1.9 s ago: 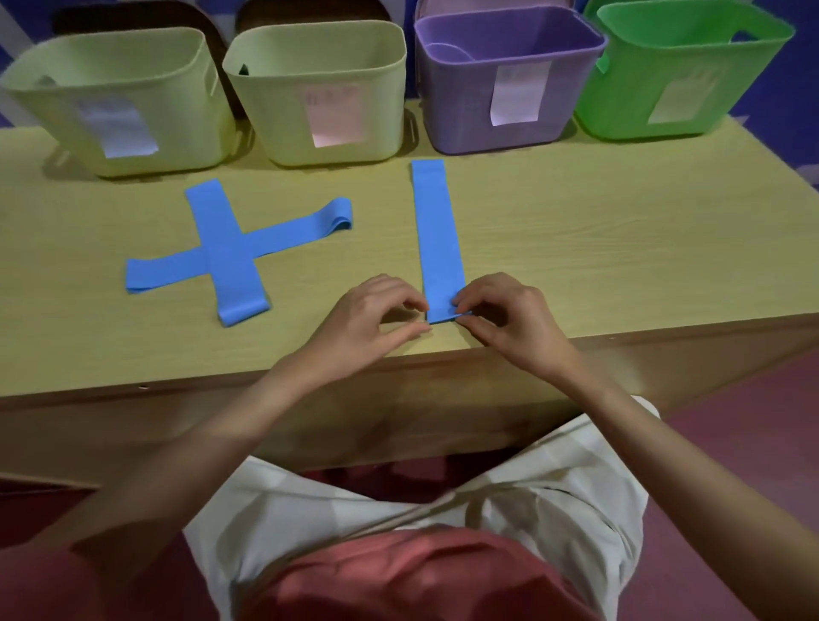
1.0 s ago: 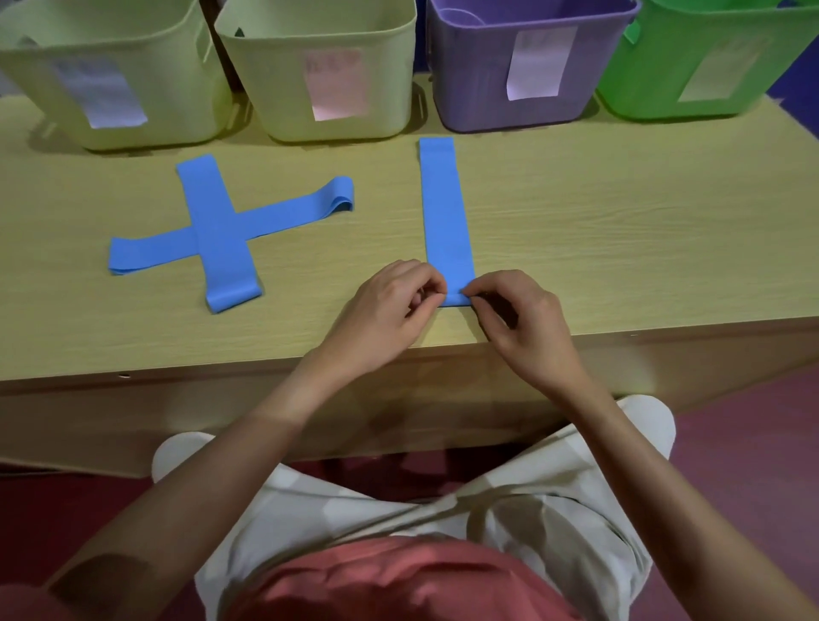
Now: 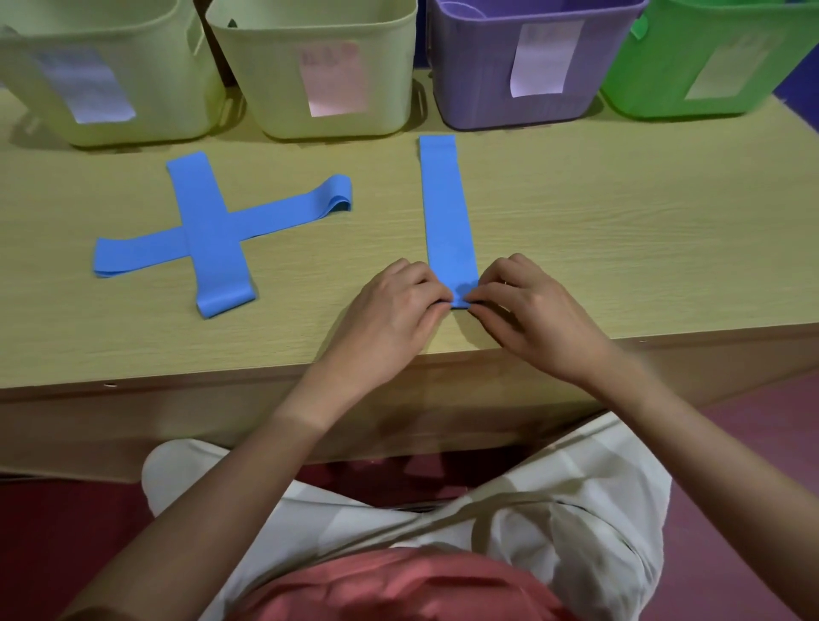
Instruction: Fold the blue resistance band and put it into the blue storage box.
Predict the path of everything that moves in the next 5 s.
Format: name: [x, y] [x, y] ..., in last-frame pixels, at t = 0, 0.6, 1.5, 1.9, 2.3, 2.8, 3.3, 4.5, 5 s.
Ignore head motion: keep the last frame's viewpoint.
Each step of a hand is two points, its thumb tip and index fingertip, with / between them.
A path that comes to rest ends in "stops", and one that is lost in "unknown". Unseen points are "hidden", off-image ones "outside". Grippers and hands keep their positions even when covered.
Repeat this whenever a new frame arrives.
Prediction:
blue resistance band: [447, 220] [446, 217] [446, 212] [447, 209] [445, 205] [445, 202] [445, 199] [444, 193] [444, 188]
left hand: [445, 299]/[444, 299] [443, 284]/[440, 284] [439, 275]/[438, 270] [440, 271]/[434, 273] [441, 274]/[437, 271] [436, 264]/[432, 264] [433, 258]/[430, 257] [438, 254]/[432, 236] [434, 229]/[434, 229]
right hand: [473, 303]/[470, 295] [474, 289]/[476, 289] [475, 280]/[477, 282] [471, 281]/[470, 275] [469, 269]/[466, 262] [464, 267]/[467, 260] [464, 265]/[463, 241] [467, 246]/[463, 238] [468, 241]/[467, 229]

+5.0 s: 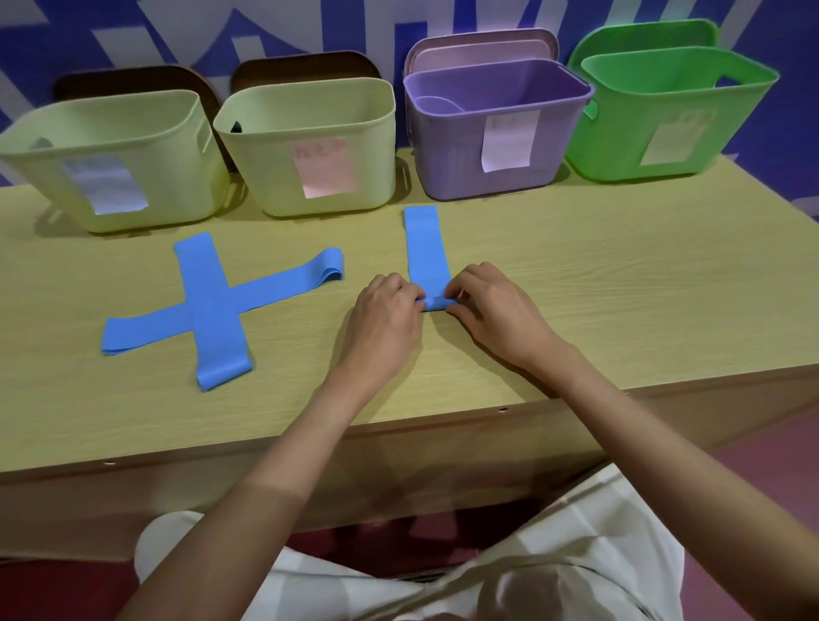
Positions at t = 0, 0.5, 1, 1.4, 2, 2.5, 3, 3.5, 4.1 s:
blue resistance band: [426, 257] [426, 254] [426, 266] [426, 298] stops
left hand: [419, 294]/[419, 293] [422, 293]/[417, 288] [421, 309]/[419, 299] [416, 346]/[414, 341] [421, 349]/[418, 335] [426, 358]/[423, 342] [426, 348]/[425, 338] [425, 337]/[427, 330] [420, 328]/[415, 328]
right hand: [451, 303]/[450, 292] [449, 299]/[448, 287] [450, 304]/[450, 298] [451, 343]/[447, 335] [448, 344]/[444, 330] [451, 348]/[445, 340] [448, 340]/[439, 327] [449, 334]/[440, 325] [444, 339]/[445, 326]

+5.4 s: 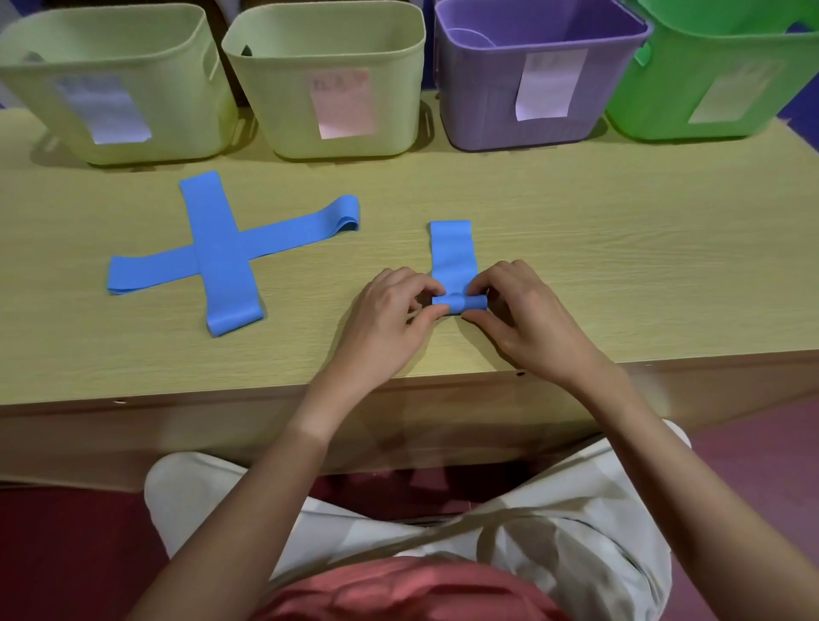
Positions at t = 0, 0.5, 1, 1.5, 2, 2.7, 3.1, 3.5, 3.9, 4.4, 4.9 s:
left hand: [442, 303]/[441, 293] [441, 297]/[440, 285] [441, 296]/[439, 280] [445, 299]/[440, 273] [437, 299]/[433, 282] [436, 288]/[436, 272] [444, 280]/[441, 271] [444, 266]/[443, 257] [438, 274]/[436, 260] [439, 258]/[441, 250] [439, 253]/[432, 248]
right hand: [464, 309]/[472, 297] [468, 307]/[472, 281] [473, 289]/[467, 276] [471, 287]/[468, 274] [468, 311]/[469, 286] [470, 298]/[468, 277] [472, 284]/[471, 270] [463, 284]/[466, 266] [464, 275]/[465, 265] [466, 265]/[468, 256] [468, 269]/[465, 254]

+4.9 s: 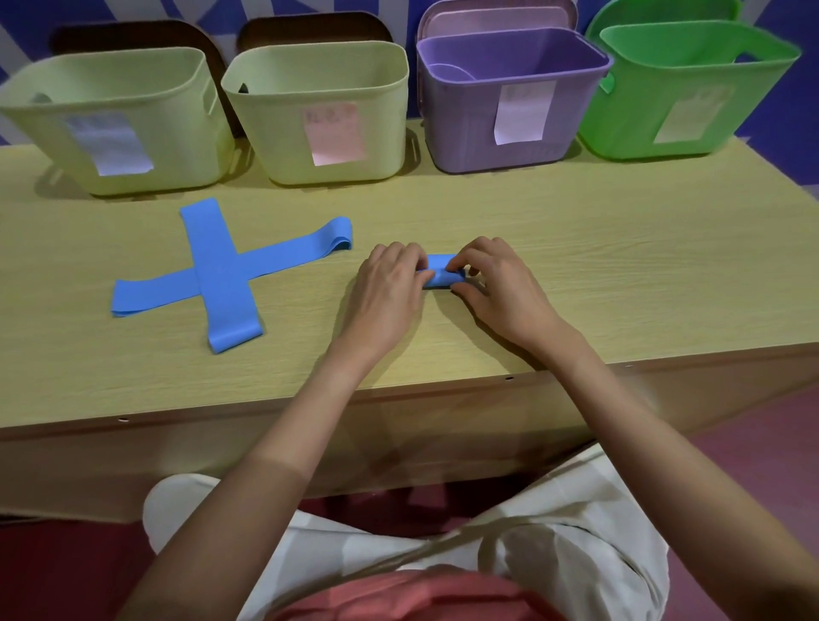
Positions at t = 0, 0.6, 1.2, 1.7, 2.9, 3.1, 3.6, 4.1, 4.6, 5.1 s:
blue resistance band: [442, 271] [441, 266] [440, 256] [434, 232] [199, 108] [164, 79] [114, 7] [158, 110] [197, 140] [195, 131]
left hand: [428, 268]/[422, 263] [424, 264]/[426, 254] [426, 255]/[425, 242] [420, 251]/[416, 219] [208, 138]/[224, 145] [164, 112]/[182, 114] [88, 56]/[96, 57] [46, 77]/[42, 70] [45, 90]/[36, 84] [55, 71]/[49, 67]
right hand: [456, 281]/[453, 268] [453, 274]/[452, 253] [446, 262]/[449, 252] [445, 239]/[443, 234] [224, 120]/[217, 100] [183, 87]/[185, 73] [121, 9]/[133, 0] [170, 104]/[165, 94] [195, 113]/[200, 118] [161, 84]/[184, 98]

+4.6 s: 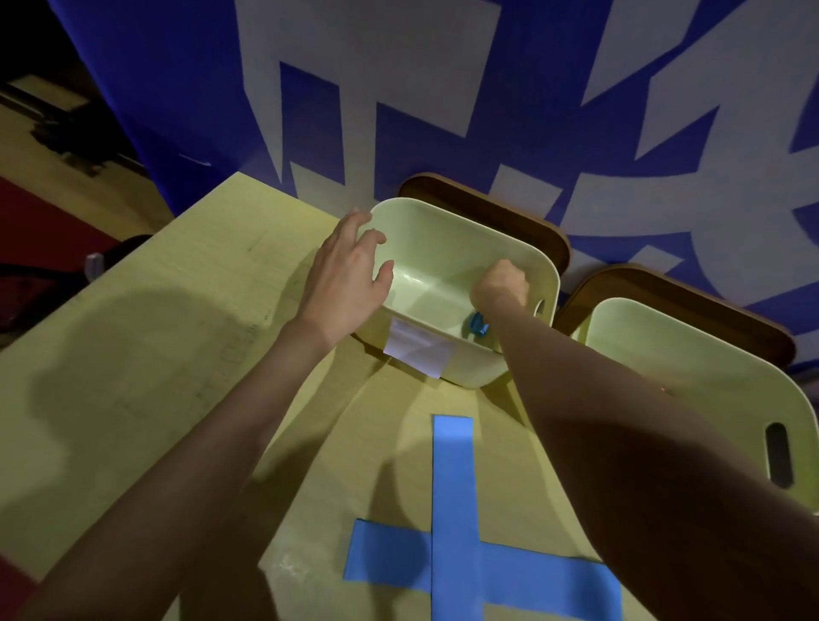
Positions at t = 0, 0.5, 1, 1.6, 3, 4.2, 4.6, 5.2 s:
blue resistance band: [457, 531] [457, 531] [457, 531] [457, 531] [616, 574] [666, 615] outside outside
left hand: [387, 259]/[378, 236] [417, 271]/[407, 248] [487, 387]/[482, 362] [479, 606]/[478, 586] outside outside outside outside
right hand: [490, 291]/[488, 288] [485, 270]/[491, 274] [612, 386]/[600, 385] outside/[626, 615] outside/[515, 620] [782, 587]/[770, 573] [739, 584]/[765, 562] outside

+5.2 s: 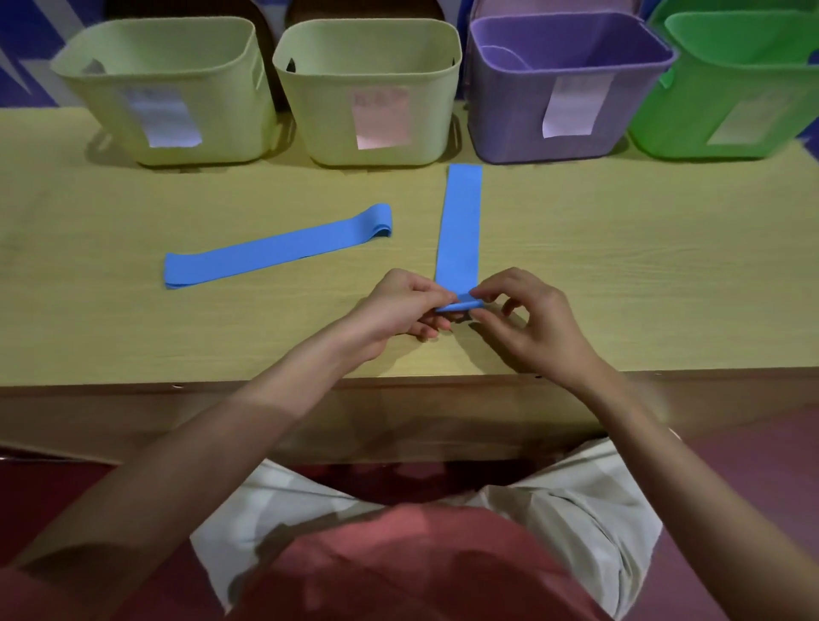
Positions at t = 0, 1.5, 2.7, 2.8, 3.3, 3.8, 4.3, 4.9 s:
left hand: [450, 297]/[455, 305] [455, 330]/[452, 320] [454, 316]/[447, 314] [453, 314]/[446, 313] [456, 310]/[447, 305] [454, 290]/[451, 292] [448, 298]/[443, 296] [458, 287]/[448, 281]
right hand: [476, 312]/[472, 296] [481, 328]/[479, 318] [480, 315]/[480, 312] [478, 314]/[479, 306] [480, 309]/[479, 304] [477, 311]/[479, 301] [480, 293]/[476, 290] [484, 288]/[482, 285]

